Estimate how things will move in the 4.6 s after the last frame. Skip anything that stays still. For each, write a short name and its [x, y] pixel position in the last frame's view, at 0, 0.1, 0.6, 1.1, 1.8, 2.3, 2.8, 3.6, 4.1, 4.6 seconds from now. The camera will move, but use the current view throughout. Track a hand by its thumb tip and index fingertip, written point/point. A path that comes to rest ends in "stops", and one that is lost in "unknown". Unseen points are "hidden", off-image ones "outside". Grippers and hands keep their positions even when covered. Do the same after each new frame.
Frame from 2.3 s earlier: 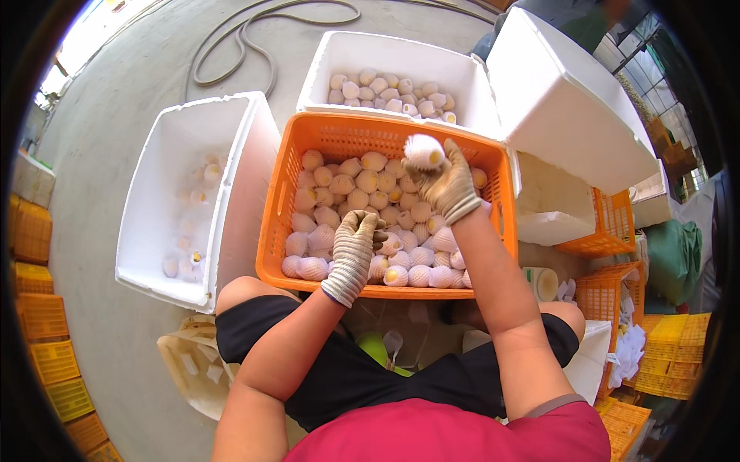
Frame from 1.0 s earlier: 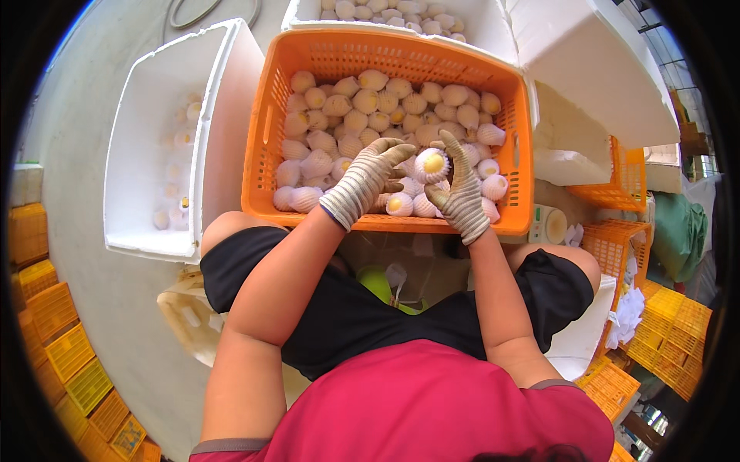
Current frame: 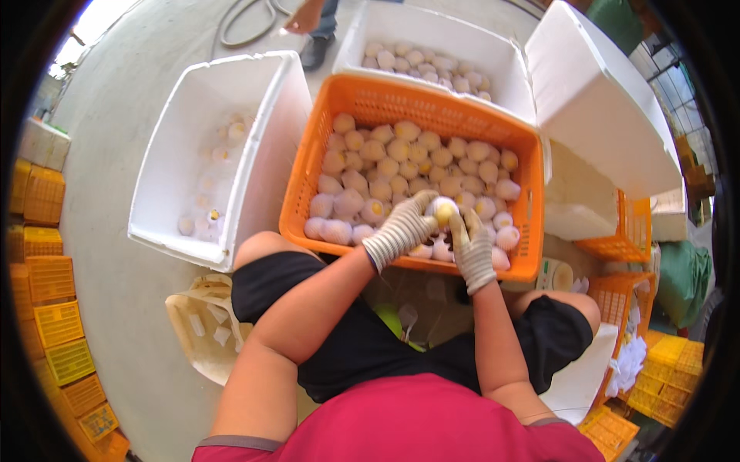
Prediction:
yellow fruit in white foam net: [443, 211] [446, 217] [454, 221] [455, 221] [452, 221] [452, 219] [451, 220] [442, 221] [440, 232] [451, 235]
left hand: [437, 222]/[441, 199] [436, 226]/[441, 203] [441, 225]/[434, 217] [443, 223]/[434, 219] [442, 223]/[431, 221] [441, 211]/[438, 220] [444, 218]/[436, 224] [448, 223]/[445, 214] [439, 199]/[447, 233] [440, 210]/[437, 216]
right hand: [452, 217]/[451, 215] [446, 220]/[447, 218] [448, 219]/[451, 217] [450, 218]/[451, 217] [449, 220]/[450, 217] [465, 216]/[447, 212] [461, 216]/[447, 213] [448, 227]/[445, 205] [459, 217]/[437, 212] [472, 215]/[452, 214]

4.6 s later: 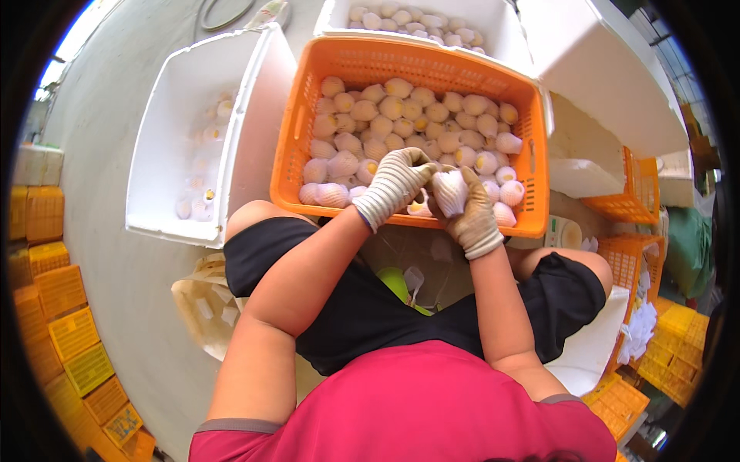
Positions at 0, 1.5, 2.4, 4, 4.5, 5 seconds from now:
yellow fruit in white foam net: hidden hidden [434, 157] [411, 158] [425, 168] [425, 163]
left hand: [435, 165]/[433, 172] [329, 82]/[335, 76] [430, 164]/[424, 141] [416, 159]/[411, 146] [423, 154]/[428, 152] [423, 157]/[430, 151]
right hand: [470, 169]/[449, 168] [408, 181]/[410, 159] [435, 157]/[436, 147] [426, 168]/[432, 164] [443, 162]/[449, 160] [446, 170]/[449, 168]

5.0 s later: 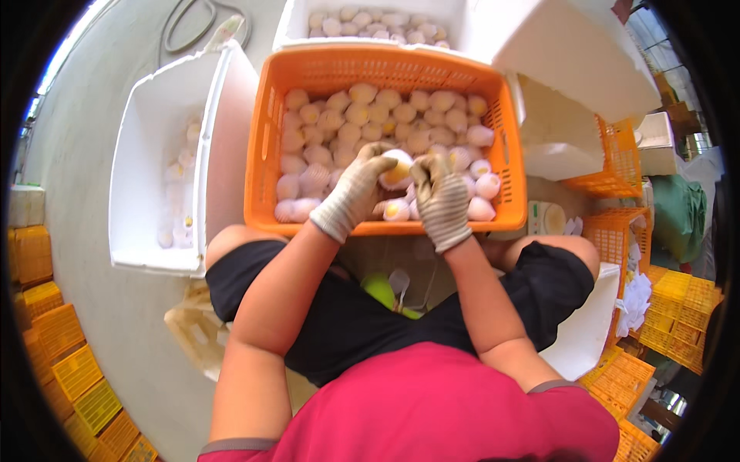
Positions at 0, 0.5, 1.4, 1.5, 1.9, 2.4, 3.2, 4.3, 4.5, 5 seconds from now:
yellow fruit in white foam net: [395, 169] [389, 172] [396, 179] [394, 178] [395, 184] [400, 185] [379, 182] [370, 185] [364, 181] [375, 186]
white foam box: [575, 55] [575, 55] [575, 55] [575, 55] [575, 55] [575, 55] [567, 24] [554, 38] [561, 42] [567, 42]
left hand: [393, 163]/[400, 156] [386, 177]/[388, 159] [395, 179]/[400, 171] [396, 179]/[401, 172] [399, 185]/[404, 177] [391, 182]/[398, 171] [386, 181]/[383, 172] [374, 176]/[376, 172] [367, 173]/[368, 169] [381, 174]/[381, 169]
right hand: [417, 173]/[420, 171] [402, 181]/[408, 177] [396, 187]/[409, 171] [397, 188]/[407, 171] [404, 196]/[407, 182] [413, 194]/[416, 180] [566, 51]/[578, 27] [551, 24]/[574, 6] [552, 21]/[581, 10] [578, 162]/[581, 154]

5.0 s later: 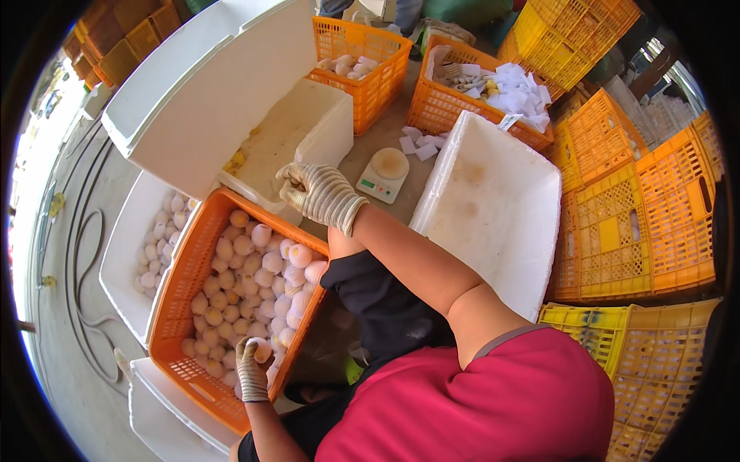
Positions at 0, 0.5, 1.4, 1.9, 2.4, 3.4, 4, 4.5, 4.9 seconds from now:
yellow fruit in white foam net: [259, 350] [262, 342] [265, 333] [265, 332] [266, 332] [267, 327] stops
left hand: [251, 344]/[250, 337] [254, 334]/[253, 328] [261, 327]/[258, 319] [262, 326]/[259, 318] [263, 326]/[259, 318] [267, 321]/[262, 313] stops
right hand: [281, 192]/[280, 178] [289, 228]/[284, 215] [302, 225]/[298, 213] [303, 223]/[298, 210] [304, 222]/[300, 209] [311, 219]/[302, 207] [309, 223]/[301, 211] [305, 224]/[299, 211] [299, 224]/[285, 198]

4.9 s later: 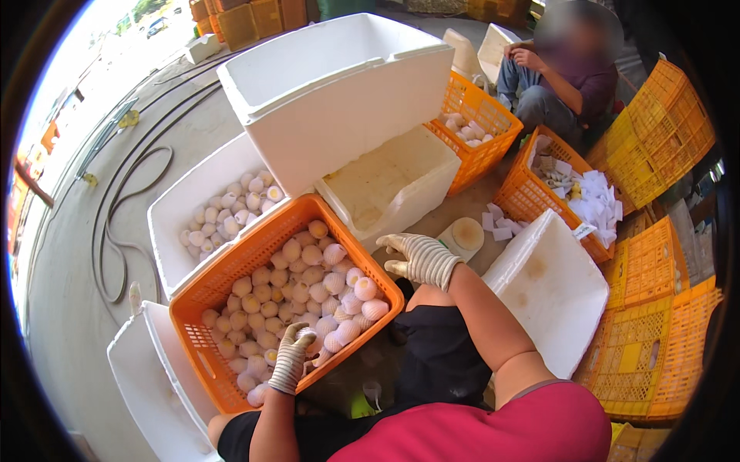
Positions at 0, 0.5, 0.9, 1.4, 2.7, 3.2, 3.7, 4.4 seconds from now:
yellow fruit in white foam net: [309, 340] [303, 328] [307, 335] hidden hidden [309, 331] [302, 348] [291, 359]
white foam box: [335, 95] [328, 90] [295, 131] [284, 256] [282, 210] stops
pair of yellow fruits in foam nets: hidden hidden [284, 192] [284, 192] [306, 272] [349, 147] [529, 238] [476, 335]
left hand: [312, 335]/[309, 324] [310, 327]/[303, 318] [311, 331]/[303, 321] [307, 333]/[318, 328] [334, 324]/[328, 312] [313, 330]/[308, 318] [303, 342]/[302, 332] [288, 350]/[289, 345]
right hand: [387, 263]/[381, 235] [312, 117]/[294, 90] [344, 195]/[320, 176] [384, 309]/[364, 304] [286, 291]/[270, 283] [303, 131]/[275, 161] [548, 224]/[529, 221] [487, 322]/[477, 325]

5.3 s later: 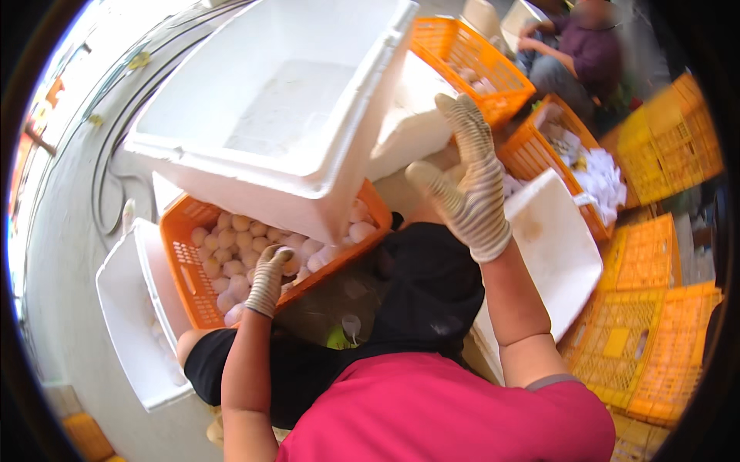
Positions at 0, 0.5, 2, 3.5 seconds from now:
yellow fruit in white foam net: [288, 261] [298, 247] [296, 335] [300, 318]
white foam box: [283, 121] [258, 128] outside outside
left hand: [288, 252]/[288, 247] [300, 245]/[297, 244] [297, 341]/[282, 323] [298, 310]/[295, 296]
right hand: [408, 175]/[440, 111] [276, 169]/[259, 110] outside [286, 431]/[264, 445]

